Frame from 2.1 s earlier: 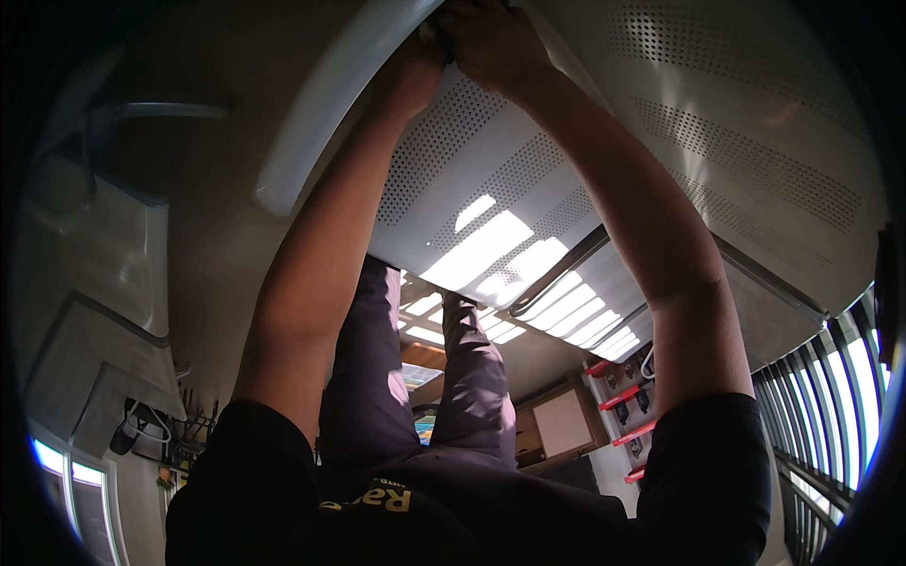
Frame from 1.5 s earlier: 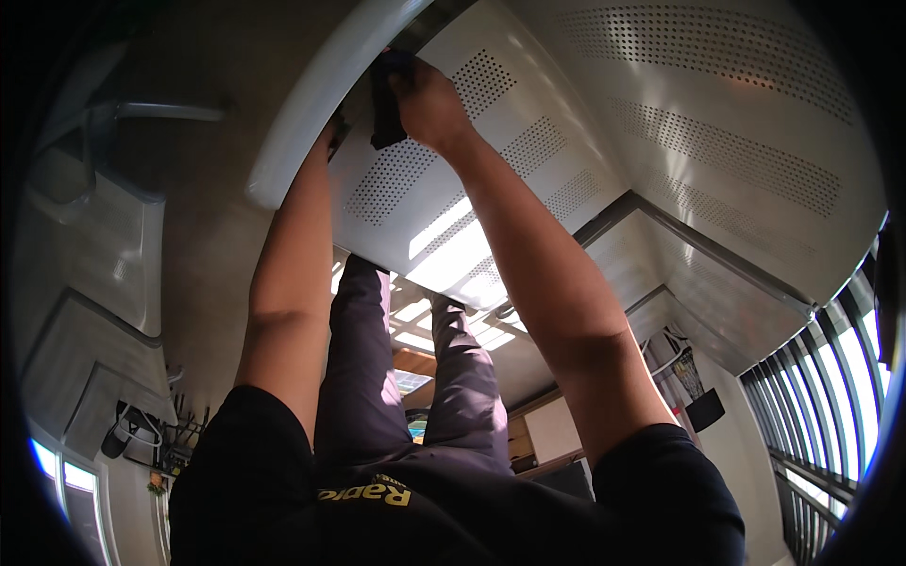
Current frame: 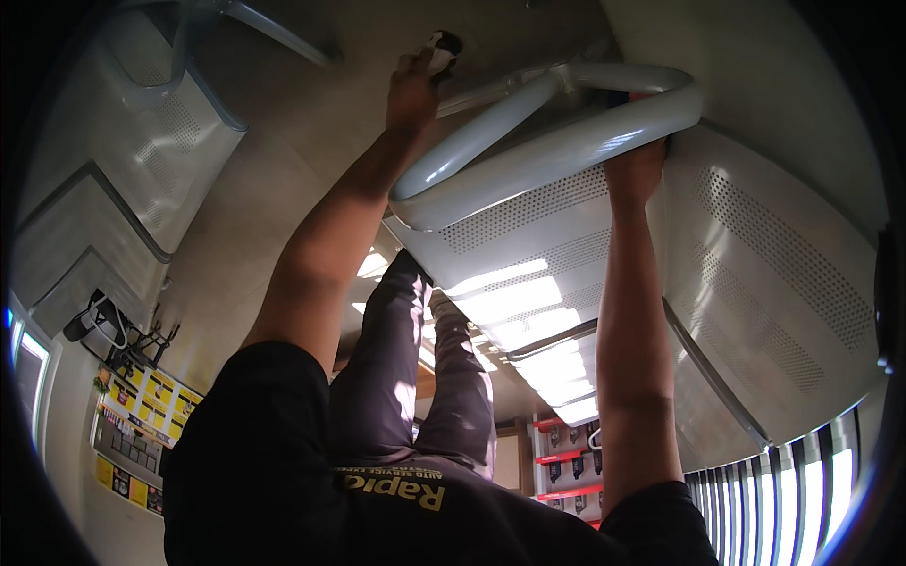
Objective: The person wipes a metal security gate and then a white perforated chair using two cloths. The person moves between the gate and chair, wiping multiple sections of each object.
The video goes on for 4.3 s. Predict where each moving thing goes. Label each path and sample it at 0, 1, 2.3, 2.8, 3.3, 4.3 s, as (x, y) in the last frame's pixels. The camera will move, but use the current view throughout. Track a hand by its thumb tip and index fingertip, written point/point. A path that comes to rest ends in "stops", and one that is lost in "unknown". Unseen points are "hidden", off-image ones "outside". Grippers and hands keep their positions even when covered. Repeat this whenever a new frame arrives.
teal, black, white and orange cloth: (442, 52) (279, 356) (472, 186) (498, 160) (469, 218) (259, 80)
dark navy cloth with pink patch: (620, 99) (463, 335) (668, 111) (596, 96) (525, 155) (173, 11)
left hand: (442, 80)/(438, 58) (272, 377)/(275, 354) (467, 193)/(463, 176) (510, 181)/(519, 150) (485, 186)/(485, 205) (250, 54)/(266, 49)
right hand: (623, 119)/(649, 115) (486, 347)/(465, 321) (669, 93)/(667, 85) (613, 103)/(625, 96) (511, 136)/(518, 138) (167, 41)/outside

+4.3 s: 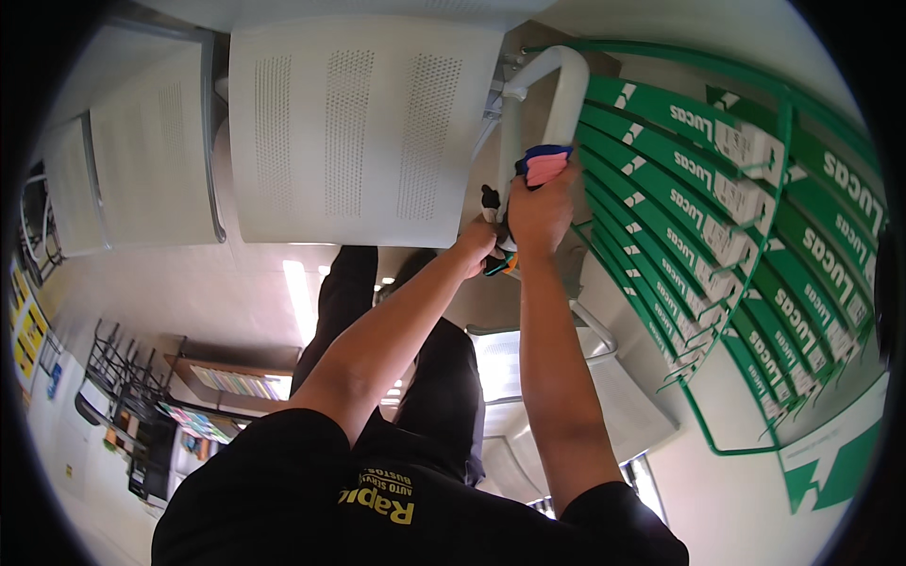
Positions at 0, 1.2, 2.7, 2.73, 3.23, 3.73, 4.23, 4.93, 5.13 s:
teal, black, white and orange cloth: (497, 241) (497, 226) (498, 165) (498, 165) (499, 79) (492, 130) (528, 114) (523, 135) (522, 139)
dark navy cloth with pink patch: (544, 164) (522, 67) (503, 52) (504, 54) (539, 91) (495, 64) (500, 76) stops
left hand: (509, 223)/(510, 221) (504, 231)/(513, 205) (506, 179)/(487, 185) (505, 180)/(486, 185) (486, 117)/(479, 93) (486, 147)/(481, 141) (502, 117)/(499, 89) (516, 128)/(488, 101) (513, 125)/(489, 112)
right hand: (519, 178)/(563, 164) (534, 46)/(529, 48) (496, 45)/(497, 37) (495, 44)/(497, 36) (533, 56)/(534, 48) (492, 55)/(488, 56) (499, 63)/(499, 74) (549, 105)/(539, 101) (532, 137)/(522, 135)

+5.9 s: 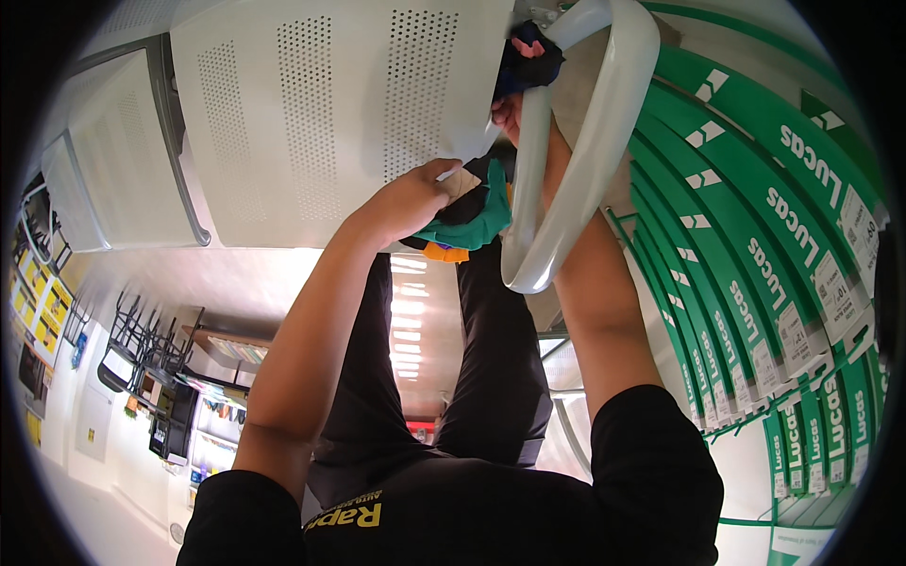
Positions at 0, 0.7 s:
teal, black, white and orange cloth: (464, 212) (408, 185)
dark navy cloth with pink patch: (527, 61) (564, 149)
left hand: (442, 198)/(458, 162) (381, 200)/(401, 171)
right hand: (506, 85)/(491, 83) (547, 151)/(535, 149)

